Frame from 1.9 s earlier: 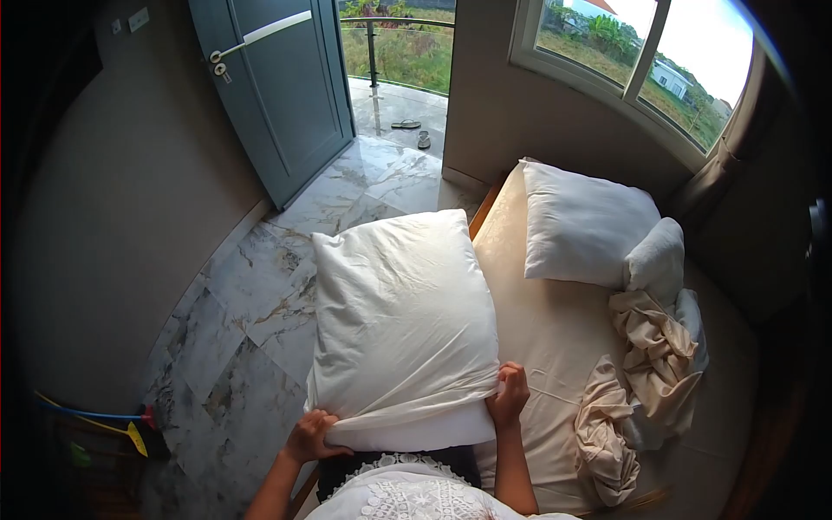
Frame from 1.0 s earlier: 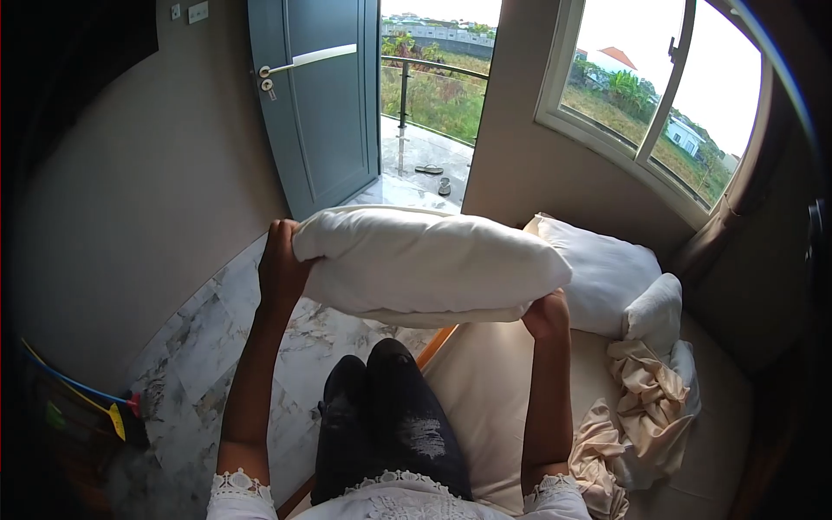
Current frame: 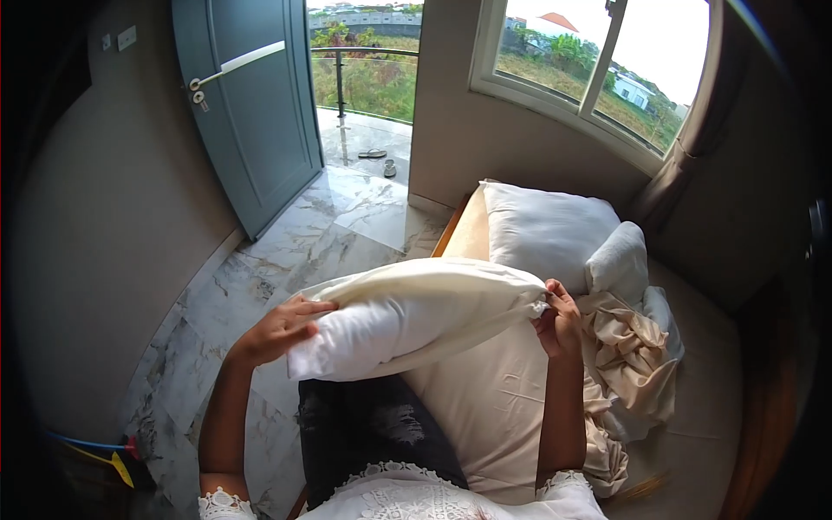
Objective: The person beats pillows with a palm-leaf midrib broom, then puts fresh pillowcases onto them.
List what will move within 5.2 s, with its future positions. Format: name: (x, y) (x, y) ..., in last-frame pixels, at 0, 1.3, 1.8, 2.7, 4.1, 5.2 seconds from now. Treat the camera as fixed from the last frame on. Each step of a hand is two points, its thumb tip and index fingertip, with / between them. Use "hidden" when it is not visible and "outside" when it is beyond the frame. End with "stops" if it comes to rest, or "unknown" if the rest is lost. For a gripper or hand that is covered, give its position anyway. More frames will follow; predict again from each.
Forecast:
white pillow with off-white zippered cover: (413, 318) (362, 333) (354, 327) (327, 328) (397, 332) (360, 384)
beige pillowcase: (602, 448) (602, 448) (602, 448) (602, 448) (602, 448) (234, 300)
left hand: (324, 335)/(327, 302) (467, 365)/(466, 359) (446, 367)/(442, 359) (271, 348)/(270, 356) (295, 380)/(285, 349) (294, 263)/(247, 216)
right hand: (547, 290)/(550, 285) (504, 353)/(499, 339) (452, 368)/(456, 361) (443, 368)/(453, 364) (474, 348)/(502, 321) (359, 192)/(331, 199)

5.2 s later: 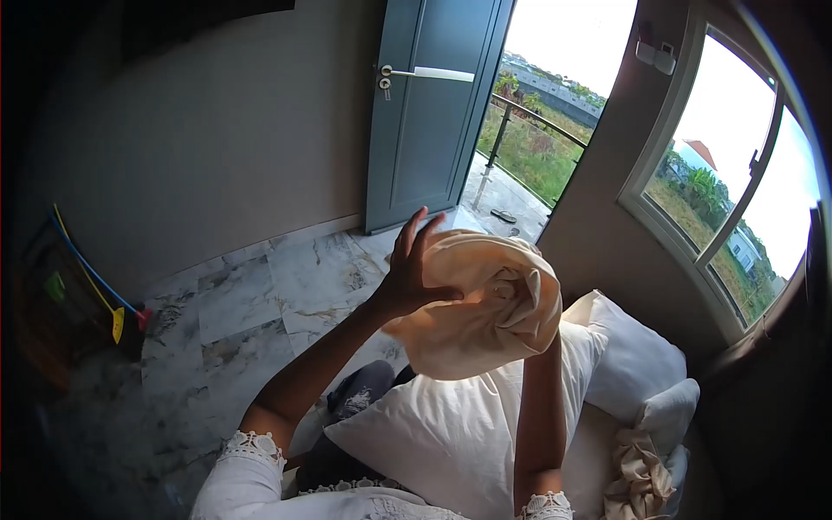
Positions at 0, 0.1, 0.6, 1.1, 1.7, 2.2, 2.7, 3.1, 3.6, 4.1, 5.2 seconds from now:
beige pillowcase: (478, 303) (458, 323) (424, 315) (438, 288) (418, 323) (420, 284) (464, 308) (447, 312) (407, 270) (393, 286) (393, 258)
left hand: (459, 287)/(439, 225) (446, 286)/(448, 252) (438, 225)/(456, 233) (354, 211)/(359, 207) (329, 291)/(332, 291) (447, 249)/(441, 206) (373, 311)/(376, 322) (374, 283)/(395, 296) (317, 235)/(318, 237) (344, 266)/(343, 219) (305, 328)/(301, 321)
right hand: (539, 262)/(514, 254) (524, 261)/(496, 263) (468, 307)/(478, 301) (585, 225)/(577, 235) (530, 329)/(530, 332) (445, 231)/(445, 247) (590, 242)/(585, 237) (393, 323)/(403, 307) (502, 221)/(495, 227) (447, 227)/(445, 233) (476, 304)/(479, 296)

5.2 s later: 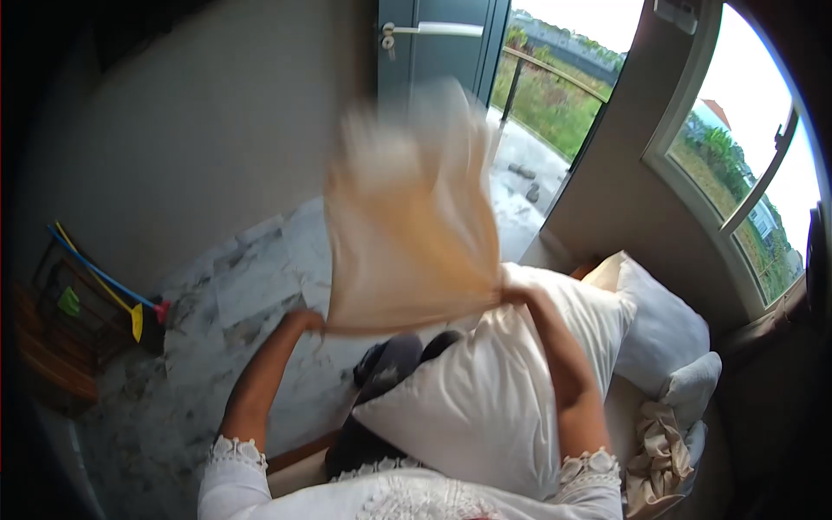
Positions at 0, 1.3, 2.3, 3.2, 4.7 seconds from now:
white pillow with off-white zippered cover: (491, 387) (498, 389) (483, 407) (463, 378) (519, 399)
beige pillowcase: (413, 227) (452, 302) (425, 271) (335, 306) (498, 310)
left hand: (325, 306)/(320, 299) (377, 258)/(390, 259) (426, 256)/(433, 257) (253, 304)/(260, 299) (380, 325)/(392, 320)
right hand: (505, 273)/(507, 263) (604, 340)/(618, 355) (501, 328)/(489, 329) (425, 275)/(426, 271) (614, 322)/(623, 323)

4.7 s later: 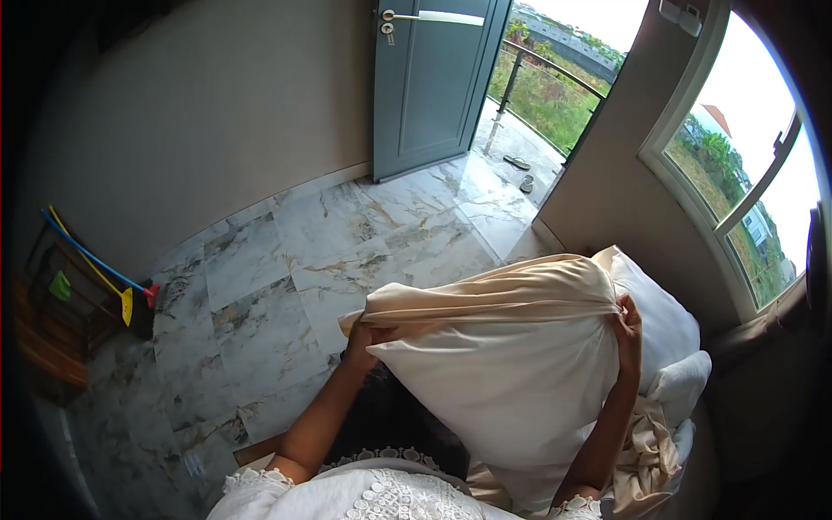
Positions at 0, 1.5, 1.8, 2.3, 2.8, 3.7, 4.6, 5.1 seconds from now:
white pillow with off-white zippered cover: (507, 383) (520, 360) (524, 361) (529, 357) (491, 376) (504, 387) (506, 396) (493, 384)
beige pillowcase: (487, 295) (418, 315) (419, 314) (421, 313) (416, 324) (427, 310) (437, 324) (428, 322)
left hand: (367, 307)/(380, 303) (412, 376)/(406, 367) (411, 367)/(393, 364) (432, 359)/(429, 354) (460, 276)/(446, 285) (515, 283)/(505, 282) (484, 358)/(485, 343) (433, 369)/(432, 359)
right hand: (605, 311)/(615, 313) (423, 353)/(416, 336) (425, 362)/(428, 336) (457, 353)/(460, 330) (497, 302)/(505, 284) (478, 304)/(480, 302) (493, 311)/(508, 282) (494, 312)/(508, 289)

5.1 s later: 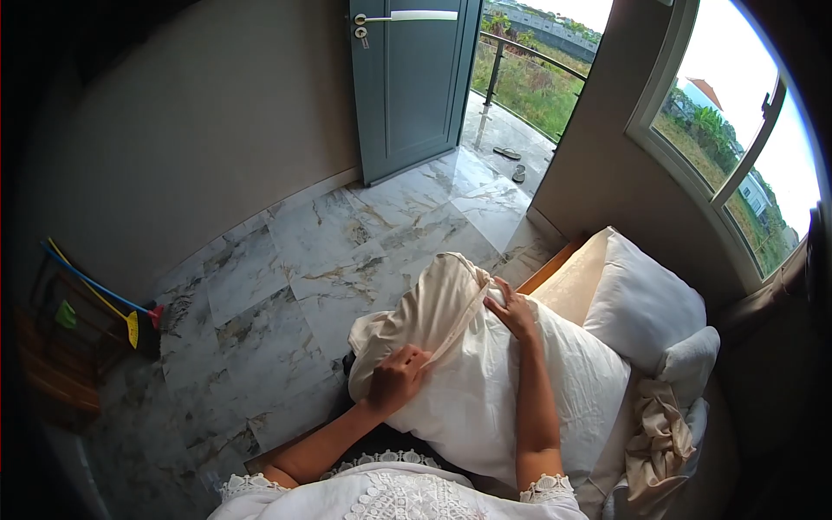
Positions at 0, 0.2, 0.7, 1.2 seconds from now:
white pillow with off-white zippered cover: (487, 377) (484, 373) (511, 364) (515, 356)
left hand: (422, 365)/(421, 355) (383, 370)/(376, 365) (401, 359)/(389, 345) (408, 361)/(401, 352)
right hand: (484, 303)/(498, 280) (460, 350)/(478, 314) (431, 349)/(446, 337) (429, 333)/(444, 329)

